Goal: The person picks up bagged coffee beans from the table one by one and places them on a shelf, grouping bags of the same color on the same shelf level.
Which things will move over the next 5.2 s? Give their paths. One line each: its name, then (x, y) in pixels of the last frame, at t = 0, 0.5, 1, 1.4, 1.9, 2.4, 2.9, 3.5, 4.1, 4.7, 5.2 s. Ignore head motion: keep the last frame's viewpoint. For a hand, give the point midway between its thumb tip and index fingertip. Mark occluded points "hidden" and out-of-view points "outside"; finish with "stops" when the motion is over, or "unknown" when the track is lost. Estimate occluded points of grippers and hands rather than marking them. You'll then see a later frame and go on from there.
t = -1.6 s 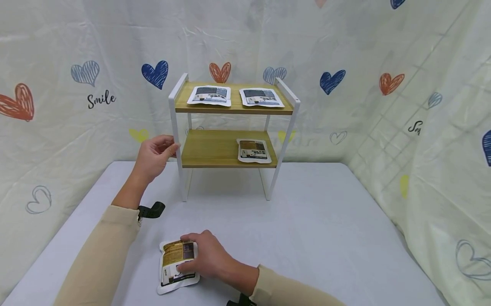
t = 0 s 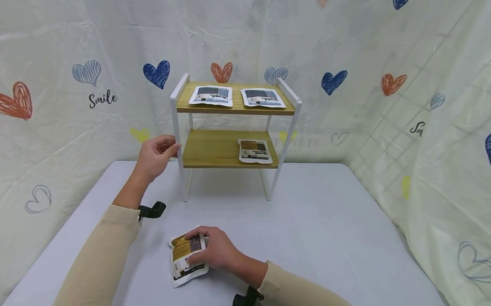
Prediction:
white and brown coffee bean bag: (189, 257) (192, 256) (195, 255) (198, 253) (201, 249) (203, 243) (205, 233) (206, 218) (208, 208) (211, 197) (210, 185)
right hand: (190, 252) (194, 251) (197, 249) (201, 247) (204, 242) (208, 237) (211, 227) (214, 213) (217, 201) (220, 192) (219, 182)

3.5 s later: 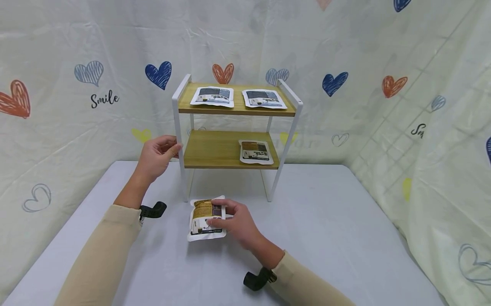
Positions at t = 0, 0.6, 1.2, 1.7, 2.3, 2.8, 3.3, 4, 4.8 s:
white and brown coffee bean bag: (207, 218) (209, 208) (211, 197) (211, 185) (209, 178) (208, 172) (208, 171) (208, 164) (209, 158)
right hand: (215, 213) (217, 202) (221, 192) (220, 182) (218, 174) (216, 171) (215, 174) (215, 169) (214, 165)

